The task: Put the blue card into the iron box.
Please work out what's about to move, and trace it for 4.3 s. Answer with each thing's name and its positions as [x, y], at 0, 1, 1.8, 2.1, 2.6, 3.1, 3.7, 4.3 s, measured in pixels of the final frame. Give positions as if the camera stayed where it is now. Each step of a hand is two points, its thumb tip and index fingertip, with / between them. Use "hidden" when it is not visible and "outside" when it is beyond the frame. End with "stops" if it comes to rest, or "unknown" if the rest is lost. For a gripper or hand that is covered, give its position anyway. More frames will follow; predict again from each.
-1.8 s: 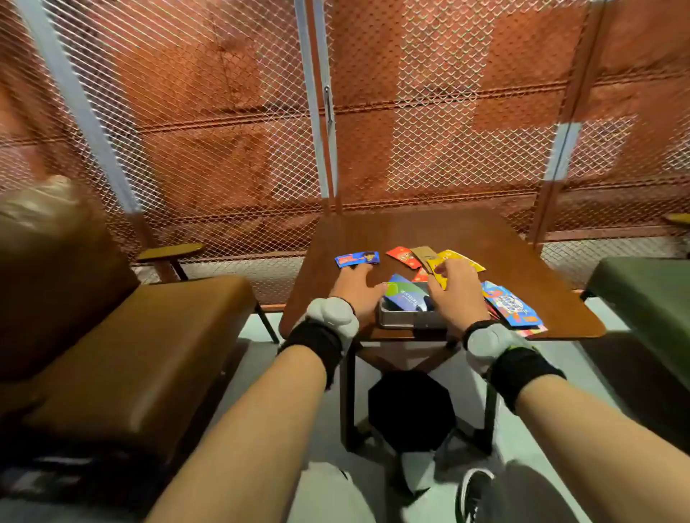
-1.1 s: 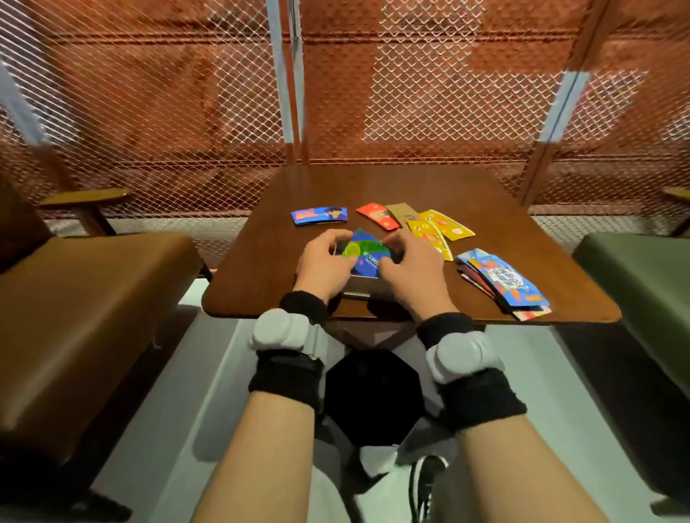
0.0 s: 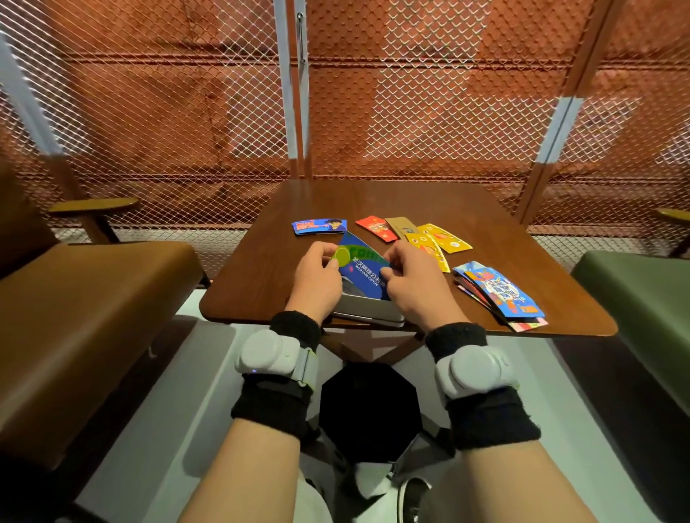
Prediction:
blue and green card: [362, 267] [372, 271] [368, 270] [359, 265] [361, 263] [360, 264] [354, 257] [348, 251]
blue cartoon card: [320, 226] [320, 226] [320, 226] [320, 226] [326, 229] [317, 206] [365, 262] [363, 265]
left hand: [334, 252]/[335, 248] [345, 250]/[346, 235] [309, 227]/[282, 217] [311, 232]/[291, 203] [319, 232]/[308, 229] [309, 221]/[291, 206] [346, 275]/[351, 240] [353, 284]/[348, 244]
right hand: [379, 267]/[383, 261] [396, 251]/[394, 243] [388, 262]/[402, 239] [378, 259]/[393, 233] [382, 257]/[395, 240] [380, 243]/[391, 239] [387, 256]/[393, 250] [365, 269]/[390, 238]

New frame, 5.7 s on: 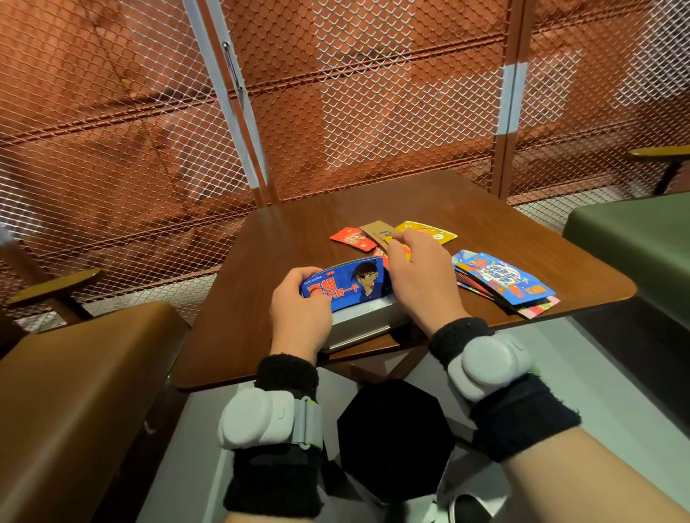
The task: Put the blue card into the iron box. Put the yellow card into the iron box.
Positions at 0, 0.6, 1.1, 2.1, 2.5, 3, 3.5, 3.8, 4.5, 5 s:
blue cartoon card: [344, 285] [321, 287] [321, 288] [320, 293] [321, 294] [331, 302] [337, 299] [345, 300] hidden hidden
yellow card: [404, 249] [409, 245] [400, 255] [383, 276] [387, 280] [393, 280] [394, 257] [376, 231] [338, 298] [347, 297]
open metal tin box: [360, 318] [344, 316] [345, 317] [345, 323] [346, 326] [352, 336] [355, 335] [364, 337] [368, 343] [368, 341]
left hand: [325, 286]/[321, 265] [302, 294]/[295, 273] [301, 293]/[295, 273] [297, 299]/[292, 281] [296, 300]/[291, 278] [318, 300]/[312, 281] [316, 283]/[312, 290] [323, 288]/[320, 289] [342, 312]/[330, 283] [347, 313]/[341, 287]
right hand: [395, 237]/[389, 241] [393, 257]/[390, 272] [398, 258]/[403, 261] [381, 288]/[381, 255] [376, 296]/[388, 260] [372, 294]/[407, 267] [402, 252]/[407, 259] [387, 230]/[379, 226] [377, 285]/[336, 261] [361, 294]/[351, 267]

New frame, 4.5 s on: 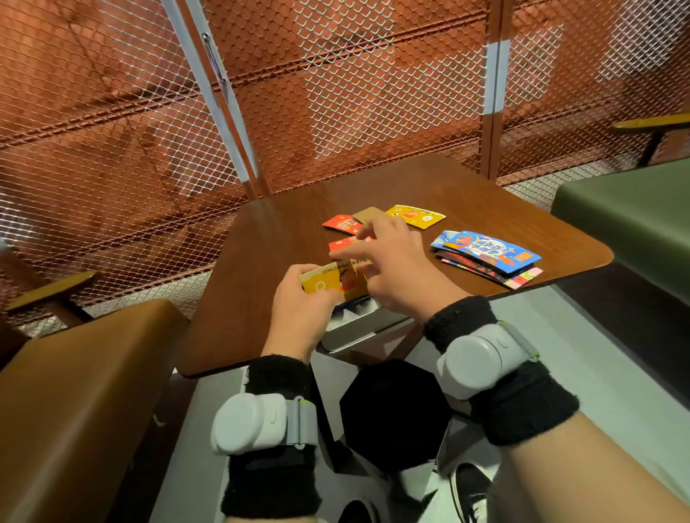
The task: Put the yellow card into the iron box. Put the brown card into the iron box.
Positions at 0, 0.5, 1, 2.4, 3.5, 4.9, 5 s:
yellow card: [333, 281] [341, 280] [315, 271] [277, 272] [328, 260] hidden hidden
brown card: [369, 215] [369, 215] [369, 215] [346, 220] [346, 202] [316, 264] [303, 265]
open metal tin box: [362, 320] [363, 319] [329, 309] [297, 297] [342, 287] [337, 288] [325, 288]
left hand: [337, 294]/[324, 268] [342, 295]/[335, 271] [321, 271]/[312, 274] [274, 268]/[262, 274] [319, 252]/[312, 257] [306, 265]/[306, 246] [294, 266]/[294, 247]
right hand: [369, 267]/[329, 246] [354, 276]/[343, 251] [328, 262]/[327, 235] [361, 232]/[368, 204] [370, 206]/[359, 204] [371, 232]/[362, 206] [356, 245]/[353, 217]

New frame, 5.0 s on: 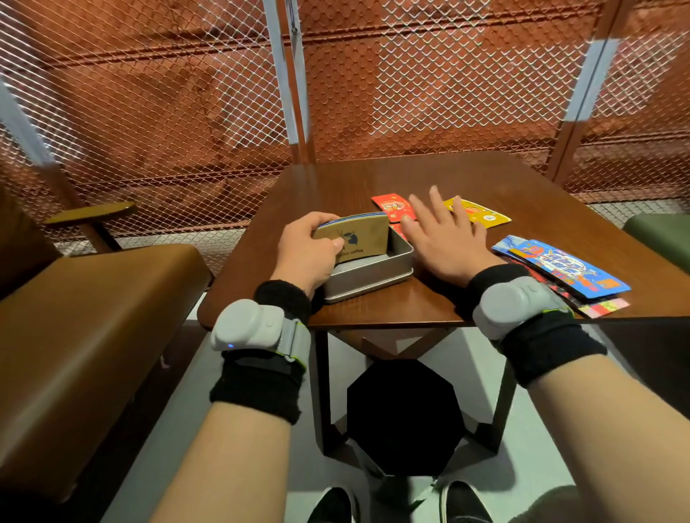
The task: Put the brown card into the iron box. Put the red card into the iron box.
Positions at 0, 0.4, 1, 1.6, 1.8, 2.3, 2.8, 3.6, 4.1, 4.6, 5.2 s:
brown card: [354, 238] [352, 240] [352, 240] [353, 240] [353, 240] [354, 249] [356, 254] [357, 248] [346, 241] [334, 237] hidden
red card: [399, 230] [408, 233] [404, 237] [405, 215] [404, 202] [352, 230] [354, 233] [372, 219] [379, 231] [359, 227] [344, 250]
left hand: [338, 238]/[343, 218] [336, 237]/[341, 218] [336, 237]/[340, 217] [336, 236]/[339, 217] [335, 236]/[339, 217] [337, 235]/[344, 218] [348, 246]/[343, 220] [344, 250]/[344, 219] [336, 256]/[352, 227] stops
right hand: [408, 230]/[410, 200] [403, 235]/[411, 229] [400, 242]/[413, 232] [428, 197]/[423, 202] [429, 184]/[420, 185] [373, 202]/[365, 200] [369, 218]/[355, 204] [382, 209]/[408, 178] [385, 196]/[359, 192] [378, 224]/[348, 190] [365, 230]/[332, 211]

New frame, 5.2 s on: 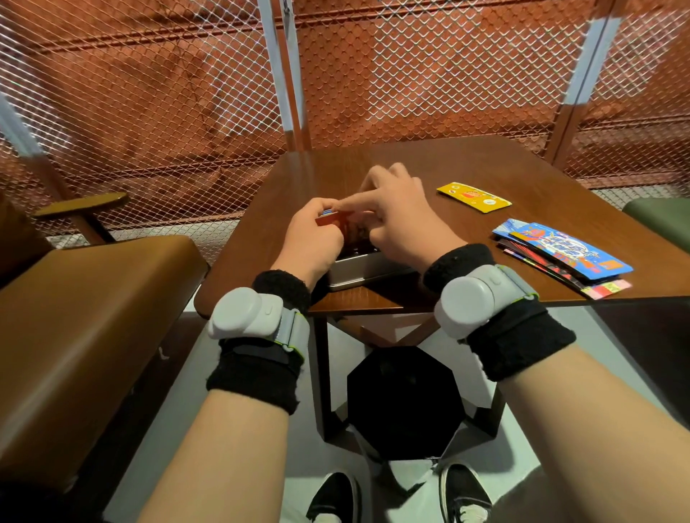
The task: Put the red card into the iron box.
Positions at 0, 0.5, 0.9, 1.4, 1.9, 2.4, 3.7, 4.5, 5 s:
red card: [346, 228] [358, 231] [365, 226] [356, 228] [362, 228] [362, 225] [375, 250] hidden hidden
red card: [404, 189] [404, 189] [404, 189] [366, 196] [372, 200] [391, 182] [442, 167] [398, 215] [371, 213]
open metal tin box: [368, 264] [371, 262] [376, 255] [369, 257] [374, 258] [375, 253] [386, 263] stops
left hand: [339, 240]/[349, 209] [341, 230]/[344, 203] [328, 224]/[340, 211] [315, 215]/[331, 212] [317, 207]/[335, 211] [323, 207]/[339, 209] [359, 224]/[366, 203] [363, 241]/[360, 187] [370, 222]/[366, 206]
right hand: [364, 214]/[330, 195] [368, 194]/[365, 177] [420, 206]/[407, 181] [387, 209]/[400, 210] [399, 208]/[415, 200] [425, 191]/[424, 189] [411, 202]/[393, 187] [399, 193]/[387, 186] [401, 181]/[390, 206]

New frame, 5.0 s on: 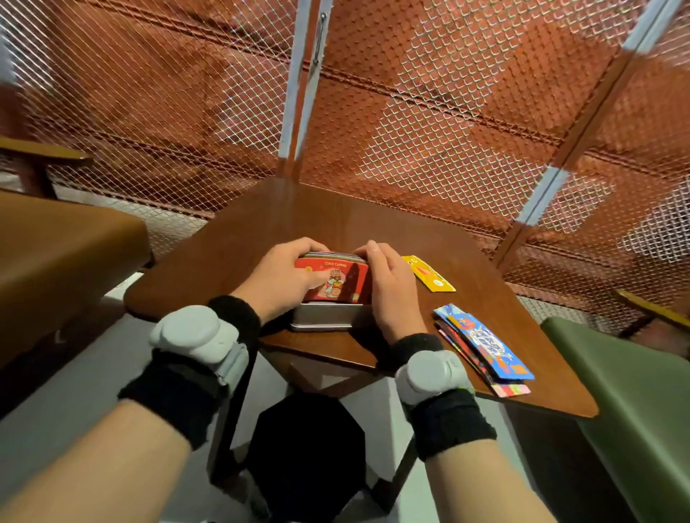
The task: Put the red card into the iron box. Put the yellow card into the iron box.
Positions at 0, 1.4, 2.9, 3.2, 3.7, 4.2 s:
red card: [334, 279] [311, 257] [325, 277] [326, 275] [336, 277] [331, 286]
yellow card: [428, 274] [436, 282] [375, 250] [396, 231] [383, 225] [351, 249]
open metal tin box: [333, 310] [329, 286] [326, 308] [327, 306] [335, 308] [338, 322]
left hand: [332, 269]/[333, 253] [300, 246]/[295, 238] [316, 263]/[311, 250] [315, 262]/[311, 250] [326, 264]/[322, 251] [326, 282]/[327, 266]
right hand: [370, 242]/[354, 260] [374, 263]/[391, 276] [367, 257]/[399, 245] [390, 254]/[398, 245] [379, 232]/[377, 243] [348, 259]/[348, 257]

